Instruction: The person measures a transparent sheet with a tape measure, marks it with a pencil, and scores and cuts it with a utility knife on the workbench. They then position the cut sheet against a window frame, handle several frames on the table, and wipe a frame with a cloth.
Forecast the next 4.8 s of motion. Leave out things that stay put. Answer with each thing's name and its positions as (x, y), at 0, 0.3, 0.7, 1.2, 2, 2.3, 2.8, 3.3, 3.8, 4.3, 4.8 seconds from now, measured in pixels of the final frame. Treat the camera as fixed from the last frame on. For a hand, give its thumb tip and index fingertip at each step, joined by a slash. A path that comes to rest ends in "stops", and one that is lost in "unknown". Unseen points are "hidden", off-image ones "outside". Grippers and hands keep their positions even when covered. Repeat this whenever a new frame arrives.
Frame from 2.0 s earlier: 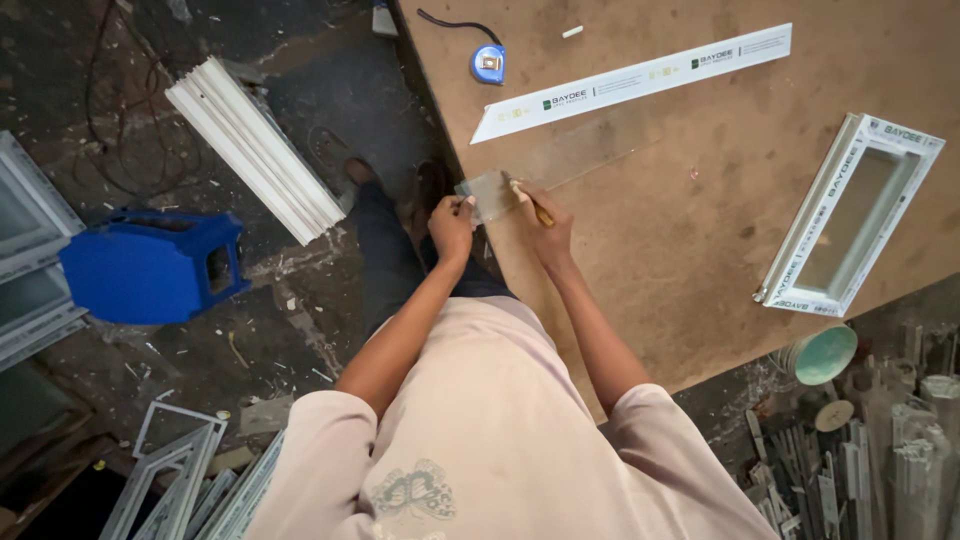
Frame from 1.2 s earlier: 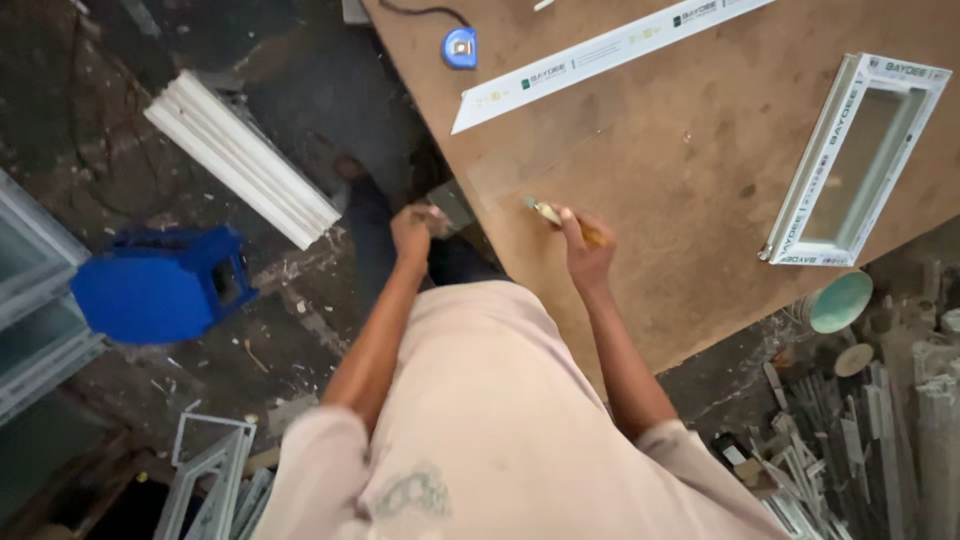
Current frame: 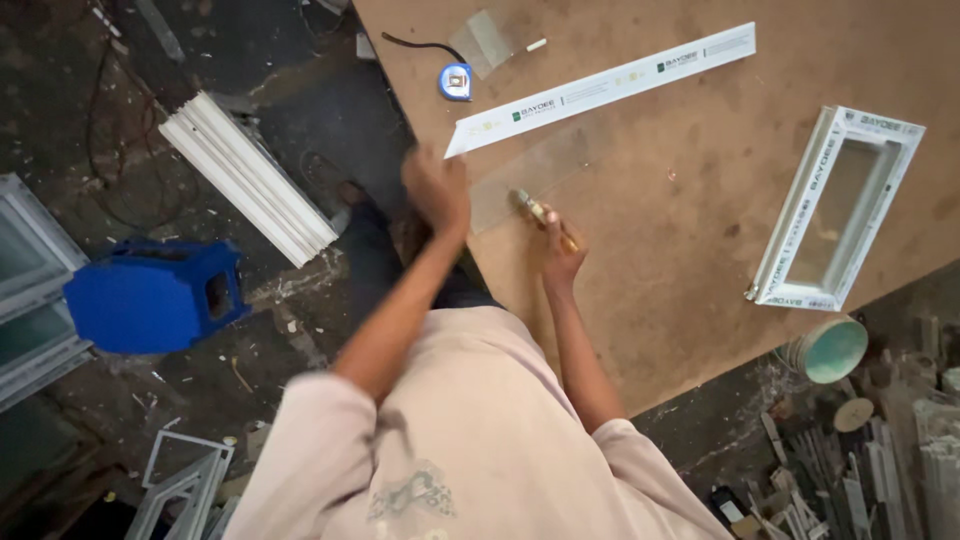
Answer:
yellow-handled glass cutter: (545, 219) (513, 215) (498, 208) (558, 261) (547, 237) (532, 241) (478, 236) (421, 207) (499, 244) (484, 212) (555, 269)
clear glass strip: (533, 174) (520, 183) (518, 181) (512, 199) (497, 188) (497, 188) hidden hidden hidden (498, 176) (501, 201)
left hand: (465, 145)/(431, 138) (467, 218)/(445, 217) (461, 220)/(454, 222) (450, 246)/(454, 247) (413, 220)/(410, 218) (459, 194)/(460, 193) (206, 325)/(201, 325) (201, 276)/(202, 275) (399, 198)/(400, 217) (466, 205)/(460, 203) (452, 224)/(455, 222)
right hand: (551, 212)/(543, 205) (511, 212)/(509, 203) (499, 207)/(495, 193) (561, 254)/(553, 251) (553, 230)/(544, 228) (539, 235)/(532, 233) (498, 232)/(486, 236) (453, 203)/(446, 204) (519, 239)/(515, 234) (485, 212)/(484, 197) (551, 265)/(545, 256)

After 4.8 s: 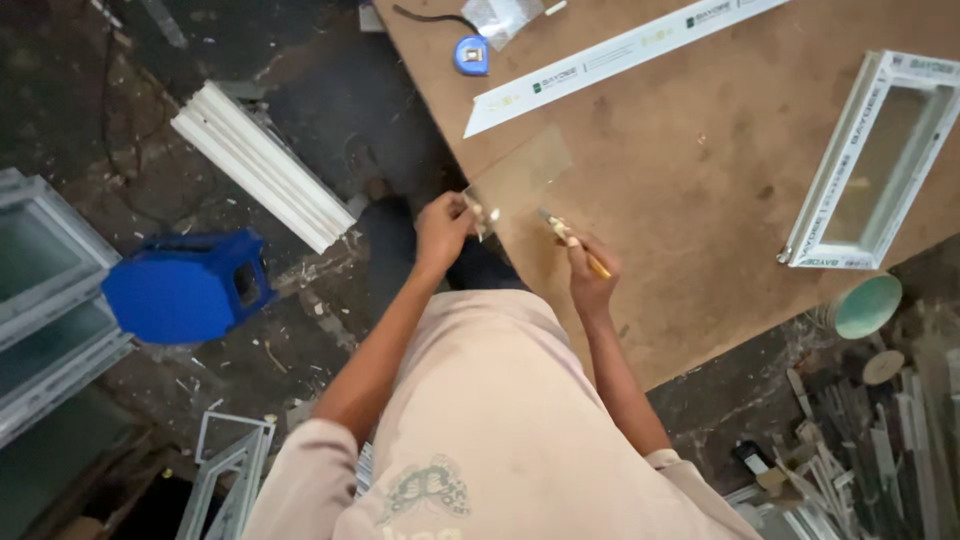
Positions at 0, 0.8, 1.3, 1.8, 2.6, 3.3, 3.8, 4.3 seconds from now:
yellow-handled glass cutter: (576, 245) (540, 178) (595, 173) (593, 185) (605, 197) (572, 208) (586, 174) (586, 174)
clear glass strip: (518, 179) (525, 172) (522, 171) (529, 169) (513, 171) (491, 145) (452, 82) hidden
stack of small glass pieces: (501, 17) (501, 17) (501, 17) (501, 17) (501, 17) (501, 17) (501, 17) (457, 22)
left hand: (469, 203)/(471, 200) (476, 185)/(471, 185) (497, 181)/(462, 181) (485, 185)/(474, 189) (471, 187)/(461, 184) (476, 139)/(480, 121) (465, 95)/(462, 86) outside
right hand: (571, 239)/(564, 230) (532, 184)/(531, 172) (608, 170)/(590, 171) (600, 186)/(589, 167) (634, 194)/(596, 176) (597, 160)/(575, 173) (564, 50)/outside outside

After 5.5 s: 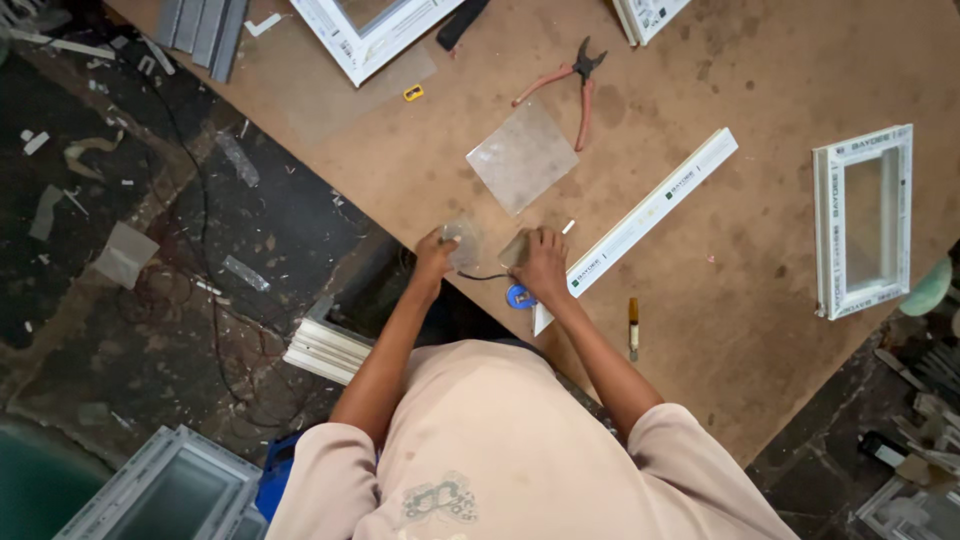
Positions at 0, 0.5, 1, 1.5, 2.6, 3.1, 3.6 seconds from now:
stack of small glass pieces: (461, 245) (467, 250) (451, 248) (461, 242) (366, 340) (369, 326) (372, 332)
left hand: (460, 237)/(463, 226) (453, 229)/(465, 229) (445, 238)/(451, 227) (463, 236)/(461, 225) (358, 331)/(358, 325) (361, 319)/(361, 314) (361, 324)/(362, 318)
right hand: (512, 270)/(526, 231) (465, 243)/(473, 222) (498, 186)/(540, 126) (457, 240)/(468, 206) outside outside outside

